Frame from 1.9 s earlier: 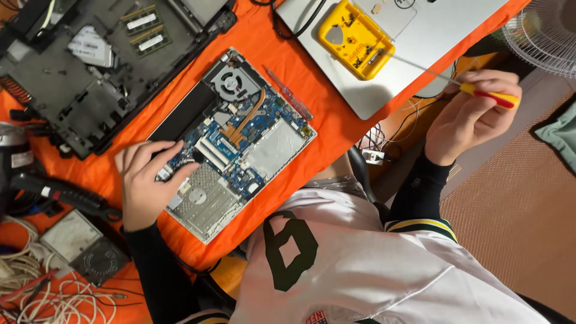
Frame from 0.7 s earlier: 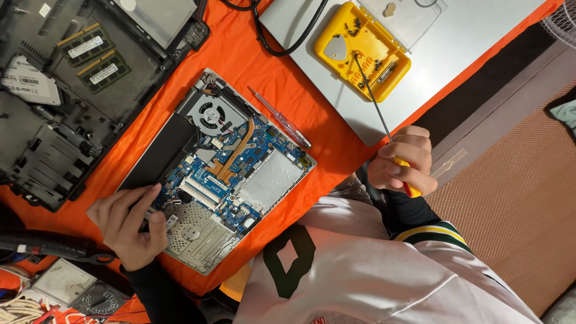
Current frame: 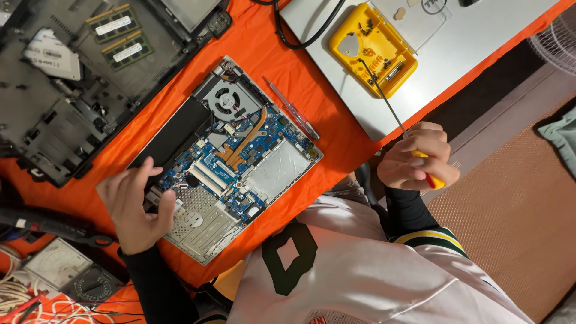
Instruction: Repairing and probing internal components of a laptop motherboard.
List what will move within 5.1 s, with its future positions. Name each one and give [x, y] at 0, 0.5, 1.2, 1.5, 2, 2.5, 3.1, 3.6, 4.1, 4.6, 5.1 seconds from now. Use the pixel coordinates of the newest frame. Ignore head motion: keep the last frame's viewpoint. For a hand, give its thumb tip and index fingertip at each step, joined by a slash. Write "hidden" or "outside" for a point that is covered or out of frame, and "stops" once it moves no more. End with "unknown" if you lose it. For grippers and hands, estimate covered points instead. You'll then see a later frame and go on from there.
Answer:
yellow and red handled screwdriver: [418, 155] [416, 131] [404, 111] [410, 97] [407, 94] [405, 94] [414, 92] [389, 102] [312, 98] [239, 65] [230, 69]
left hand: [171, 187]/[151, 162] [172, 188]/[137, 157] [173, 180]/[147, 149] [171, 179]/[145, 147] [170, 180]/[141, 146] [172, 179]/[142, 145] [174, 180]/[145, 145] [176, 178]/[148, 144] [166, 149]/[165, 138] [200, 179]/[170, 154] [202, 173]/[173, 151]
right hand: [413, 176]/[419, 161] [423, 152]/[424, 137] [412, 125]/[414, 112] [426, 106]/[420, 96] [424, 99]/[417, 92] [420, 100]/[416, 91] [431, 99]/[426, 91] [410, 111]/[406, 98] [332, 94]/[325, 85] [252, 48]/[245, 51] [240, 50]/[235, 51]

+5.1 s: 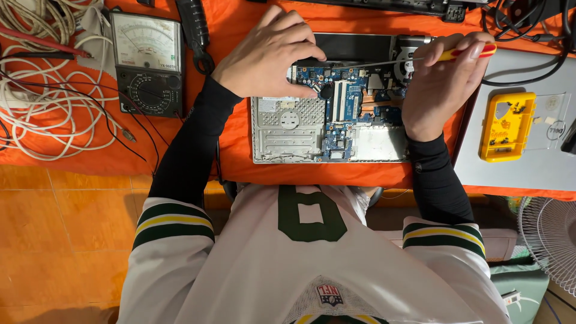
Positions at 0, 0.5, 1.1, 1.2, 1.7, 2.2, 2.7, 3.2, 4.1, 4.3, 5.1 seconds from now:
yellow and red handled screwdriver: [445, 56] [429, 60] [432, 57] [429, 55] [425, 55] [423, 57] [422, 59] [421, 60] [420, 59] [421, 59] [416, 60]
right hand: [482, 53]/[465, 49] [461, 52]/[441, 56] [464, 50]/[445, 53] [461, 48]/[441, 51] [455, 47]/[436, 53] [452, 49]/[435, 55] [450, 53]/[434, 57] [448, 53]/[432, 59] [446, 50]/[435, 51] [445, 50]/[432, 54] [438, 56]/[429, 53]

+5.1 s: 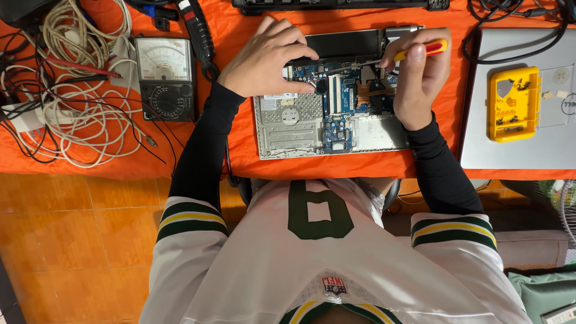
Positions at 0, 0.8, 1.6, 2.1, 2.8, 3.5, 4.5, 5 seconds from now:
yellow and red handled screwdriver: [401, 56] [317, 48] hidden hidden hidden hidden hidden hidden
left hand: [310, 95]/[311, 62] [305, 100]/[306, 68] [302, 101]/[305, 69] [302, 99]/[304, 66] [300, 101]/[301, 67] stops
right hand: [420, 48]/[414, 48] [314, 57]/[299, 34] [320, 79]/[302, 53] [321, 78]/[298, 54] [312, 87]/[289, 64] [310, 83]/[287, 60] [311, 83]/[285, 57] [304, 86]/[277, 59]

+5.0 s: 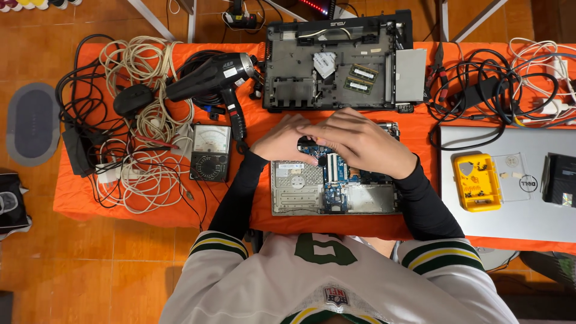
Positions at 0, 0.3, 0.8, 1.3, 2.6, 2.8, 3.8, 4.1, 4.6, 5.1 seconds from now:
yellow and red handled screwdriver: hidden hidden [318, 135] [322, 136] [321, 135] [321, 134] [323, 129] [323, 128] [326, 124] [324, 123]
left hand: [315, 167]/[314, 140] [314, 166]/[315, 140] [313, 165]/[314, 140] [318, 165]/[315, 141] [317, 166]/[316, 143] [317, 166]/[317, 144] [314, 144]/[317, 139] stops
right hand: [318, 147]/[301, 129] [320, 146]/[302, 128] [324, 142]/[302, 122] [329, 140]/[308, 127] [329, 139]/[311, 123] [327, 142]/[310, 122] [333, 129]/[318, 120] [328, 131]/[314, 117] [329, 132]/[312, 112] [330, 128]/[313, 110]

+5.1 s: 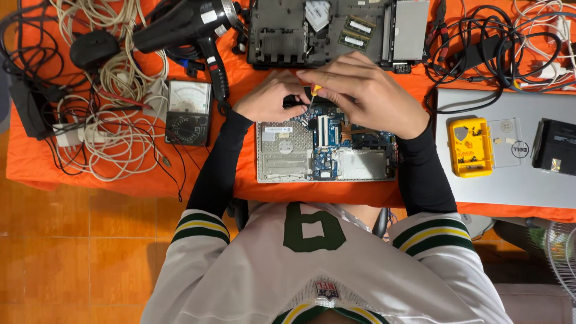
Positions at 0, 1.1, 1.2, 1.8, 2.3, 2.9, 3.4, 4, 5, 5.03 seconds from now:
left hand: [305, 112]/[303, 107] [299, 112]/[301, 107] [298, 111]/[300, 107] [298, 133]/[302, 111] stops

